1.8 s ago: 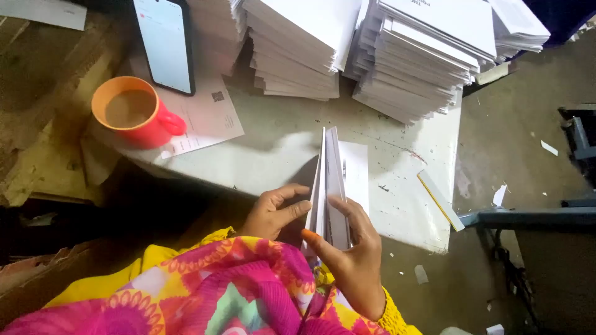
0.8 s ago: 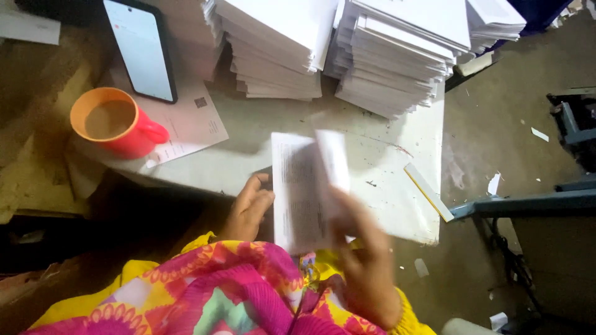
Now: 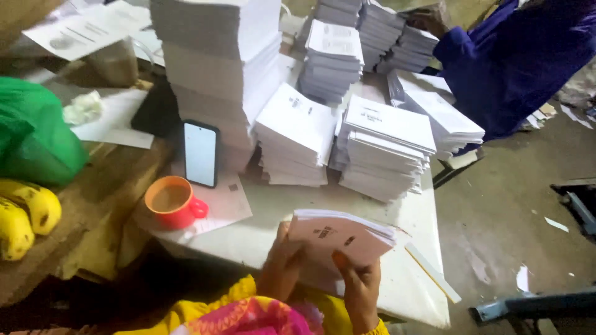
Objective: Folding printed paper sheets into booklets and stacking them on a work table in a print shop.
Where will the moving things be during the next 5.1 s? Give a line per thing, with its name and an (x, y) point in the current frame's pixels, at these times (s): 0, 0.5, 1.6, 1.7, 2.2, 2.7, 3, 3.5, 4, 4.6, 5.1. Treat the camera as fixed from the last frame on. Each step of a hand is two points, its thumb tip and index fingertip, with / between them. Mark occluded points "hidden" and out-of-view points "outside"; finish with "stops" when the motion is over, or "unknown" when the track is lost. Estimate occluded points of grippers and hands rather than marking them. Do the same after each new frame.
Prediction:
white printed booklet: (337, 244) (326, 160) outside outside outside outside hidden hidden hidden hidden hidden
white printed booklet: (389, 122) (389, 122) (389, 122) (389, 122) (384, 123) (395, 152) (341, 209) (319, 245) (321, 241) (312, 243) (312, 244)
left hand: (310, 239)/(307, 223) (294, 192)/(278, 164) (348, 164)/(368, 149) (357, 152)/(382, 135) (352, 164)/(372, 153) (377, 181)/(371, 173) (317, 221)/(315, 220) (286, 242)/(295, 230) (290, 249)/(297, 232) (303, 257)/(291, 240) (301, 257)/(307, 242)
right hand: (338, 255)/(348, 240) (337, 202)/(337, 198) (434, 138)/(437, 144) (431, 140)/(435, 145) (414, 145)/(423, 147) (405, 206)/(409, 185) (388, 256)/(393, 237) (340, 279)/(346, 267) (344, 273)/(348, 266) (301, 273)/(319, 251) (335, 266)/(327, 255)

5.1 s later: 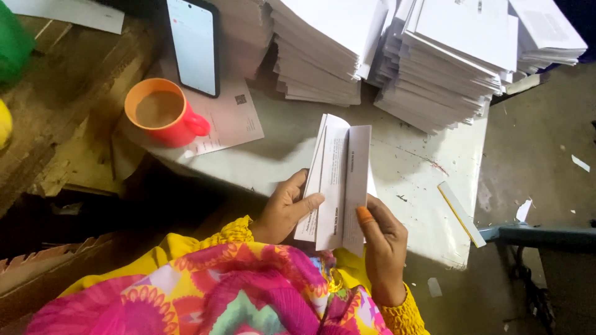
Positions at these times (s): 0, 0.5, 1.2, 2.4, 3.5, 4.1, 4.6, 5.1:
white printed booklet: (339, 184) (341, 173) (343, 175) (347, 183) (358, 186) (362, 183) (361, 180) (383, 184)
left hand: (322, 195)/(329, 176) (313, 193)/(322, 172) (319, 198)/(326, 176) (327, 212)/(330, 183) (331, 211)/(337, 186) (326, 205)/(332, 182) (325, 201)/(329, 180) (323, 191)/(329, 178)
right hand: (362, 209)/(352, 195) (320, 229)/(324, 197) (314, 222)/(342, 185) (345, 224)/(362, 196) (366, 232)/(355, 199) (354, 232)/(363, 196) (354, 227)/(364, 191) (387, 209)/(438, 182)

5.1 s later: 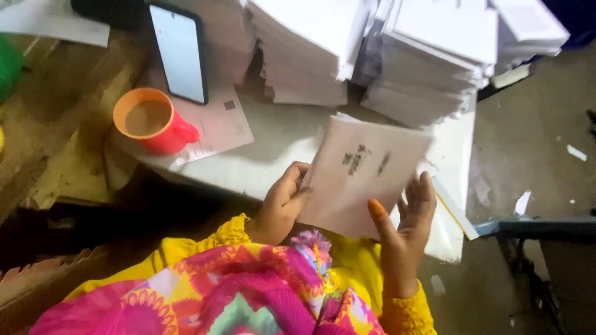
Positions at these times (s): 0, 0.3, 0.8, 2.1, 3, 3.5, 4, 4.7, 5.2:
white printed booklet: (363, 177) (374, 184) (372, 183) (377, 170) (377, 173) (377, 175) (375, 175) (371, 174) (380, 184)
left hand: (312, 189)/(318, 177) (330, 182)/(328, 167) (333, 183)/(323, 154) (360, 225)/(349, 194) (363, 231)/(350, 198) (365, 233)/(353, 197) (352, 208)/(352, 198) (344, 196)/(353, 195) (341, 197)/(350, 199)
right hand: (375, 204)/(423, 175) (383, 199)/(395, 181) (367, 197)/(397, 172) (370, 192)/(366, 175) (366, 194)/(365, 180) (368, 194)/(365, 180) (369, 195)/(366, 177) (373, 192)/(368, 174) (384, 205)/(374, 193)

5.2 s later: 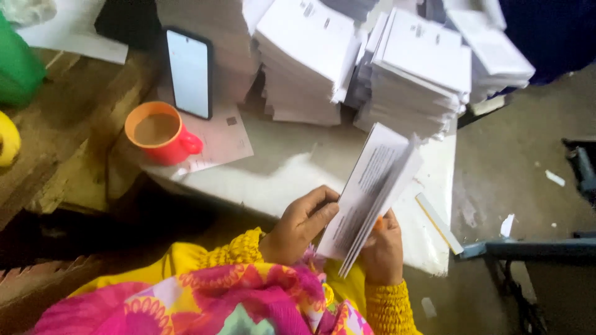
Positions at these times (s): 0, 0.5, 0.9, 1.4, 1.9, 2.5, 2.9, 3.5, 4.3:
white printed booklet: (371, 195) (388, 206) (390, 210) (389, 198) (386, 195) (383, 194) (382, 200) stops
right hand: (375, 215)/(365, 205) (381, 229)/(363, 215) (366, 230)/(352, 218) (359, 253)/(349, 245) (359, 247)/(349, 239) (381, 224)/(366, 213) (390, 214)/(374, 201) (383, 222)/(372, 197) (388, 225)/(375, 202)

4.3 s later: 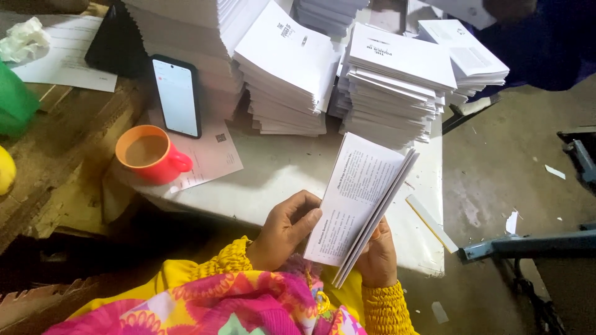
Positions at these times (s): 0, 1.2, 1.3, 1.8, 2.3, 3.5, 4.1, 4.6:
white printed booklet: (363, 207) (340, 197) (339, 198) (338, 197) (351, 191) (351, 195) (361, 204) (368, 206)
folded sheet of printed text: hidden hidden hidden (281, 167) (266, 173) (267, 174) (275, 177) (276, 177)
left hand: (321, 215)/(327, 211) (310, 213)/(306, 187) (306, 208)/(300, 183) (258, 189)/(262, 172) (237, 186)/(242, 173) (232, 182)/(243, 174) (241, 176)/(252, 174) (241, 177)/(251, 175)
right hand: (373, 228)/(360, 206) (343, 214)/(344, 198) (344, 215)/(346, 196) (344, 217)/(354, 197) (353, 213)/(364, 194) (351, 217)/(363, 193) (357, 226)/(366, 200) (362, 228)/(371, 199)

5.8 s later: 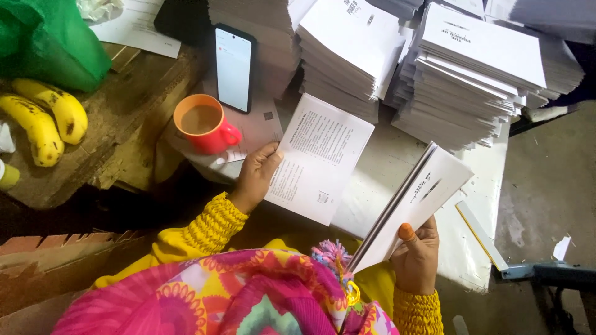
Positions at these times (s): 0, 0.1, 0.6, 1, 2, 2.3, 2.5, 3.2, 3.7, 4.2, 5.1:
white printed booklet: (412, 205) (412, 205) (411, 204) (410, 203) (400, 196) (381, 185) (376, 183) (370, 181) (371, 184) (372, 239) (371, 238)
folded sheet of printed text: (319, 160) (318, 160) (317, 160) (318, 160) (323, 161) (331, 158) (334, 156) hidden hidden hidden hidden
left hand: (284, 155)/(293, 153) (283, 155)/(294, 154) (283, 154)/(293, 154) (284, 154)/(294, 152) (286, 158)/(298, 153) (311, 173)/(324, 163) (316, 178)/(327, 163) (324, 188)/(320, 168) (329, 195)/(332, 179) (340, 239)/(349, 228) (331, 224)/(337, 226)
right hand: (405, 225)/(414, 198) (404, 225)/(415, 199) (404, 225)/(414, 198) (402, 224)/(414, 197) (397, 221)/(410, 196) (384, 210)/(397, 196) (378, 208)/(394, 196) (362, 208)/(389, 191) (369, 213)/(396, 196) (396, 234)/(407, 233) (397, 240)/(411, 242)

